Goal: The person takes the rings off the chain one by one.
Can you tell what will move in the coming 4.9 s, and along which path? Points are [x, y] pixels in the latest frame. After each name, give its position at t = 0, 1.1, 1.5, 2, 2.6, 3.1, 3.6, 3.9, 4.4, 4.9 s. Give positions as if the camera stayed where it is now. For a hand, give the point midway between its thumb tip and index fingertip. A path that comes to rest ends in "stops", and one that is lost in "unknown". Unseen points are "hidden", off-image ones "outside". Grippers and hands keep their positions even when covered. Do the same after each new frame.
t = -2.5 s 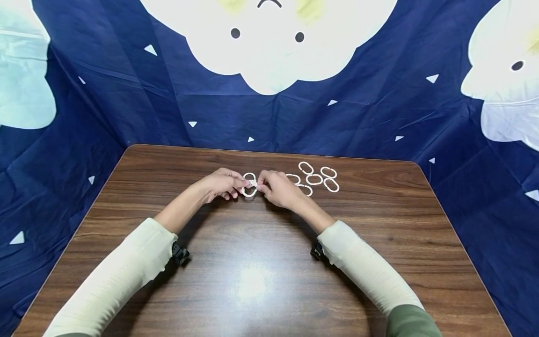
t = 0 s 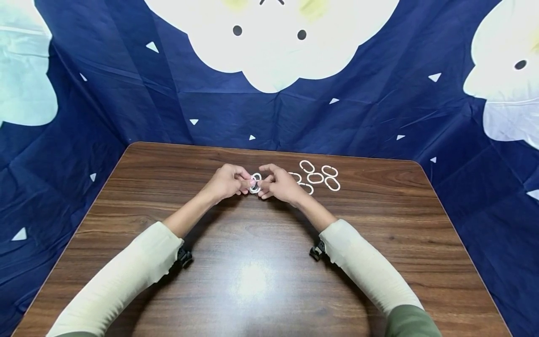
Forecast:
white oval plastic ring: [257, 182] [258, 185] [258, 184] [260, 179] [261, 173] [261, 171] [264, 171] [266, 171] [269, 177] [272, 172]
left hand: [246, 184] [248, 186] [246, 184] [246, 181] [244, 178] [242, 179] [242, 177] [240, 177] stops
right hand: [250, 179] [252, 184] [253, 183] [257, 180] [256, 180] [256, 177] [258, 176] [261, 177] [263, 181] [267, 173]

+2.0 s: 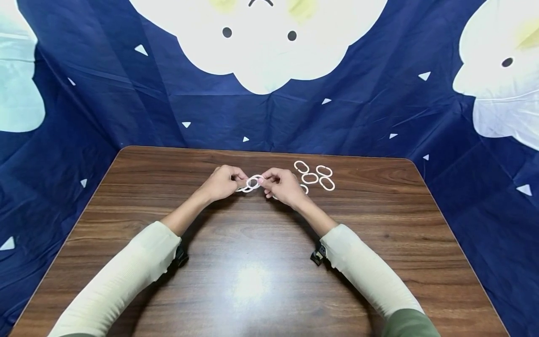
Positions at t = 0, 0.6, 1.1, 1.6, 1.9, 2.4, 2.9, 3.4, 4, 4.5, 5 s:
white oval plastic ring: [254, 181] [255, 175] [255, 172] [258, 172] [260, 172] [263, 178] [266, 173] stops
white oval plastic ring: [250, 186] [246, 186] [255, 188] [247, 190] [245, 190] stops
right hand: [251, 182] [250, 181] [250, 178] [252, 177] [255, 178] [257, 182] [262, 175] [263, 173] [259, 176] [245, 190] [236, 192]

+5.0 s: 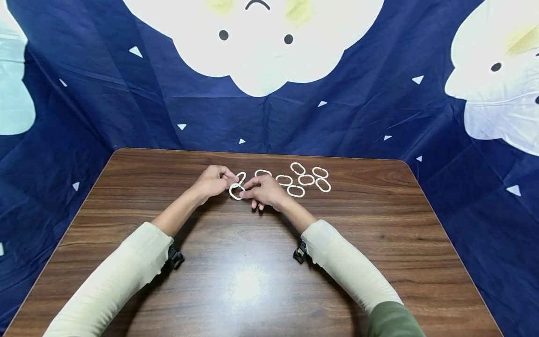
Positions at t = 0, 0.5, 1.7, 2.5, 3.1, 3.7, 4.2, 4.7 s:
white oval plastic ring: [237, 192] [236, 189] [246, 185] [246, 179] [248, 187] [248, 197] stops
right hand: [233, 194] [228, 197] [238, 187] [240, 184] [241, 192] [242, 200] stops

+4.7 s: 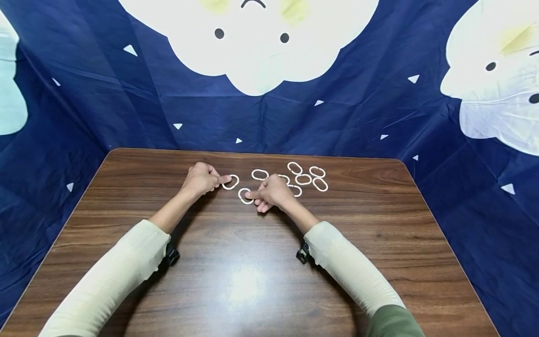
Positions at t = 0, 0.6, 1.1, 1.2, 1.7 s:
right hand: [243, 198] [245, 197] [259, 193] [263, 192] unknown

